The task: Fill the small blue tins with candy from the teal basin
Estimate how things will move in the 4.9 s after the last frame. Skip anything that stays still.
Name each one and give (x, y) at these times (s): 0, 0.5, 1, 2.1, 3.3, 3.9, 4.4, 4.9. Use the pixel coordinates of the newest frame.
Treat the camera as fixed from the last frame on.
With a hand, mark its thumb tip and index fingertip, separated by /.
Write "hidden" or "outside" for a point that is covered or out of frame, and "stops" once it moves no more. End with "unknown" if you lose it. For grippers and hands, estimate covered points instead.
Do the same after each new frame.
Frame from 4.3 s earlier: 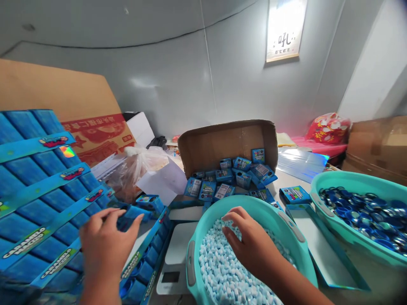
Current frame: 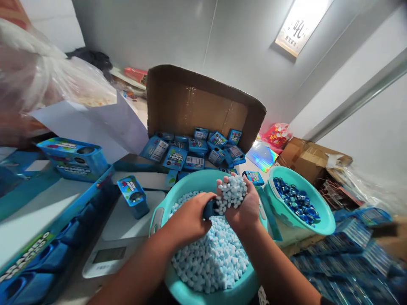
small blue candy tin: (211, 208) (212, 207) (211, 208) (211, 208) (206, 196) (204, 199) (199, 186) (197, 184)
handful of blue and white candies: (232, 192) (232, 195) (229, 194) (230, 194) (219, 190) hidden hidden hidden
left hand: (206, 222)/(222, 204) (206, 220)/(221, 204) (213, 220)/(223, 206) (216, 218)/(223, 199) (211, 203)/(214, 189) (210, 205)/(214, 190) (205, 193)/(199, 178) (200, 191)/(195, 176)
right hand: (243, 176)/(236, 175) (243, 176)/(236, 180) (238, 178)/(233, 178) (242, 176)/(233, 179) (225, 183)/(221, 183) (217, 191)/(211, 193) (230, 189)/(224, 187) (193, 237)/(186, 218)

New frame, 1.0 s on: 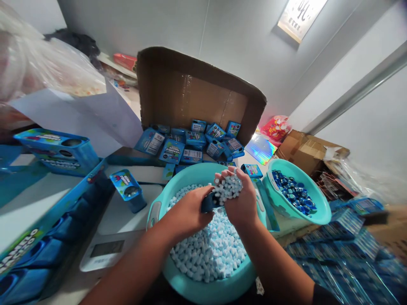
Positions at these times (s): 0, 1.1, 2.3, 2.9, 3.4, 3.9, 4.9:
small blue candy tin: (209, 202) (209, 202) (204, 189) (202, 193) (197, 179) (194, 178) (197, 174)
handful of blue and white candies: (228, 187) (228, 187) (217, 183) hidden hidden hidden hidden
left hand: (211, 213)/(222, 199) (214, 211)/(221, 192) (209, 196)/(212, 182) (208, 198)/(212, 183) (203, 186)/(196, 172) (197, 184)/(192, 169) (206, 181)/(197, 165)
right hand: (237, 170)/(232, 170) (240, 168)/(231, 172) (224, 176)/(219, 176) (215, 185)/(208, 186) (228, 182)/(222, 180) (191, 230)/(184, 211) (215, 187)/(209, 187)

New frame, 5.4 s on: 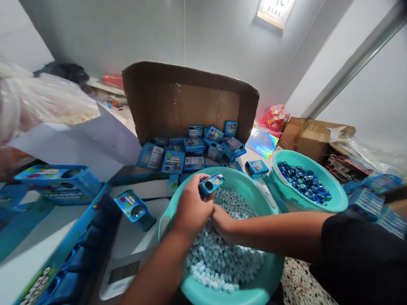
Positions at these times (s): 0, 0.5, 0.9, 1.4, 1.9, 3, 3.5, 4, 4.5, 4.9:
small blue candy tin: (211, 186) (208, 189) (207, 194) (213, 202) (213, 202) (216, 200) (208, 191) (203, 193) stops
handful of blue and white candies: hidden (218, 228) (232, 201) (227, 181) (230, 186) (227, 188) hidden hidden hidden hidden
left hand: (211, 193)/(210, 179) (210, 196)/(208, 181) (213, 203)/(211, 186) (219, 211)/(223, 195) (219, 213)/(224, 196) (219, 208)/(224, 190) (215, 198)/(210, 182) (213, 198)/(207, 184) (214, 202)/(213, 185) (213, 202)/(214, 184)
right hand: (199, 201)/(190, 210) (217, 203)/(201, 217) (232, 181)/(225, 183) (235, 162)/(228, 163) (238, 165)/(232, 170) (243, 164)/(228, 178) (230, 179)/(218, 179) (216, 186)/(209, 196) (211, 190)/(204, 195) (210, 195)/(205, 198)

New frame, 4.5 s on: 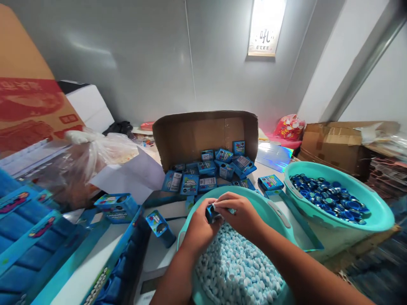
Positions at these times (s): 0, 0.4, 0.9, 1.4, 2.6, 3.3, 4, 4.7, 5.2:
small blue candy tin: (160, 228) (160, 228) (160, 228) (160, 228) (188, 232) (202, 218) (187, 210) (180, 233) (135, 254)
small blue candy tin: (212, 213) (214, 213) (215, 214) (218, 207) hidden hidden hidden hidden (172, 222)
left hand: (223, 219)/(221, 204) (221, 220)/(222, 202) (227, 216)/(221, 200) (204, 213)/(196, 191) (182, 234)/(190, 208) (195, 219)/(218, 204) (190, 225)/(213, 212) (186, 247)/(187, 204) (161, 255)/(113, 232)
right hand: (216, 208)/(211, 212) (215, 212)/(212, 215) (218, 208)/(214, 201) (219, 205)/(220, 195) (188, 219)/(178, 205) (224, 207)/(221, 186) (231, 202)/(222, 184) (228, 201)/(222, 185) (177, 223)/(170, 210)

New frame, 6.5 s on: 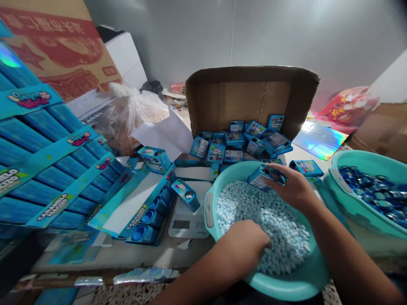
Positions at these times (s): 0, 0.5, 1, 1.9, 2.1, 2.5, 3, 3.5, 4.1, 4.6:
small blue candy tin: (185, 195) (185, 195) (185, 195) (208, 185) (204, 181) (207, 184) (193, 191) stops
left hand: (262, 249)/(268, 252) (265, 244)/(265, 249) (270, 244)/(270, 237) (207, 191)/(209, 169) (208, 189)/(229, 177) (204, 190)/(209, 163) (203, 200)/(186, 171) (272, 268)/(279, 262) (268, 258)/(276, 260) unknown

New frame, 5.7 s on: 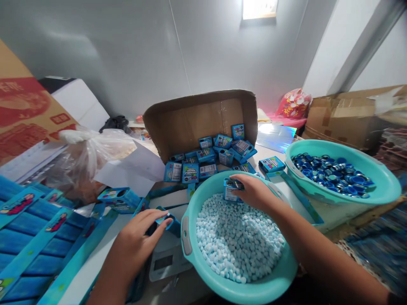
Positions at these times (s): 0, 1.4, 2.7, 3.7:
small blue candy tin: (165, 222) (165, 222) (107, 213) (107, 217)
small blue candy tin: (233, 189) (234, 190) (232, 192) (167, 204)
left hand: (172, 221)/(171, 214) (243, 256)/(246, 251) (128, 207)/(102, 212) (134, 224)/(89, 238)
right hand: (234, 190)/(229, 178) (234, 191)/(230, 179) (233, 194)/(227, 183) (169, 209)/(163, 190)

